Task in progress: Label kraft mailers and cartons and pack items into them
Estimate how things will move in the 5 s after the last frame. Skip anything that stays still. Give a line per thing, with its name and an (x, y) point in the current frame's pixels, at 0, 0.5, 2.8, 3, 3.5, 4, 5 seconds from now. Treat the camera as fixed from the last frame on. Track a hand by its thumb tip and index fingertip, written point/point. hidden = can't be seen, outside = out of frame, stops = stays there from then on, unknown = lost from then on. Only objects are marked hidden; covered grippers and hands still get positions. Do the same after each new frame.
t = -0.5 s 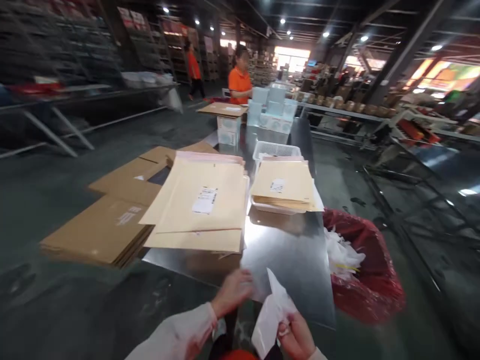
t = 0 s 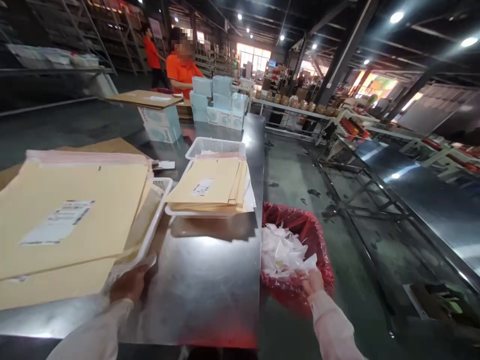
white printed paper slip: (145, 263) (251, 276) (255, 152) (248, 149) stops
white pen with black ends: hidden hidden (228, 137) (239, 126) (244, 140) stops
left hand: (139, 273)/(148, 270) (249, 288)/(256, 279) (255, 152)/(253, 154) (246, 152)/(243, 151) stops

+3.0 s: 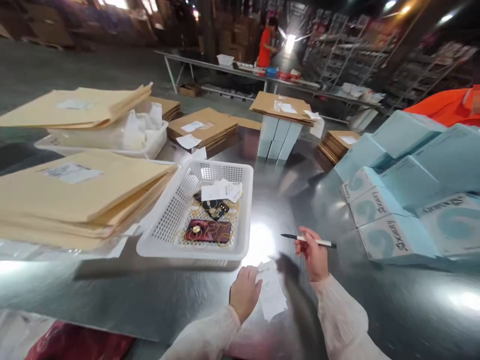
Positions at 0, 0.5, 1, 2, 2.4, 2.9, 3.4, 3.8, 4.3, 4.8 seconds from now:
white pen with black ends: (309, 240) (292, 270) (288, 270) (288, 270) (289, 270) (295, 269) (280, 264) (274, 265) stops
left hand: (257, 281)/(259, 273) (266, 283)/(275, 277) (266, 283)/(274, 278) (265, 283)/(273, 279) (266, 283)/(275, 279) (266, 302)/(263, 287) (255, 298)/(262, 291) stops
right hand: (305, 232)/(294, 231) (275, 266)/(273, 271) (272, 265)/(274, 275) (272, 265)/(279, 279) (274, 263)/(281, 278) (280, 260)/(279, 262) (263, 259)/(266, 267) (261, 258)/(269, 272) stops

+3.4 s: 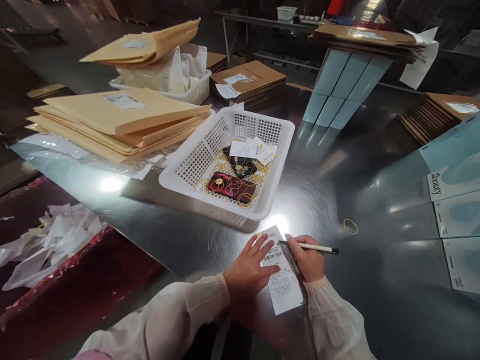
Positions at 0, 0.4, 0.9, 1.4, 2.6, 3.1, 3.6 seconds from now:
white printed paper slip: (280, 271) (278, 270) (278, 270) (279, 269) (291, 273) (272, 193) (260, 146)
white pen with black ends: (309, 246) (301, 245) (302, 245) (302, 245) (310, 288) (257, 177) (260, 165)
bunch of white paper slips: (253, 151) (253, 151) (253, 151) (253, 151) (253, 151) (253, 151) (265, 146)
left hand: (268, 272)/(279, 269) (269, 272)/(279, 268) (269, 272)/(279, 268) (269, 271)/(279, 268) (281, 269)/(275, 248) unknown
right hand: (288, 233)/(290, 244) (285, 232)/(292, 251) (287, 231)/(293, 250) (287, 232)/(294, 252) (300, 277)/(297, 278) (249, 172)/(249, 181) (261, 166)/(263, 159)

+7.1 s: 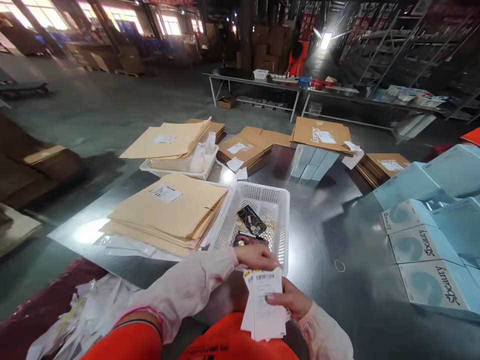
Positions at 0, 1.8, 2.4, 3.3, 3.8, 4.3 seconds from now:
white printed paper slip: (265, 303) (270, 305) (271, 313) (263, 246) (262, 209) hidden
bunch of white paper slips: (265, 303) (271, 306) (271, 314) (263, 246) (262, 209) hidden
dark red phone: (250, 242) (250, 242) (250, 242) (250, 242) (250, 242) (266, 206)
left hand: (279, 262)/(280, 260) (274, 276)/(273, 270) (284, 290)/(284, 278) (263, 229)/(262, 232) (258, 272)/(253, 264) (256, 223)/(257, 224)
right hand: (270, 303)/(258, 282) (273, 293)/(272, 281) (281, 284)/(270, 288) (334, 261)/(335, 262) (306, 220)/(303, 222) (256, 215)/(259, 208)

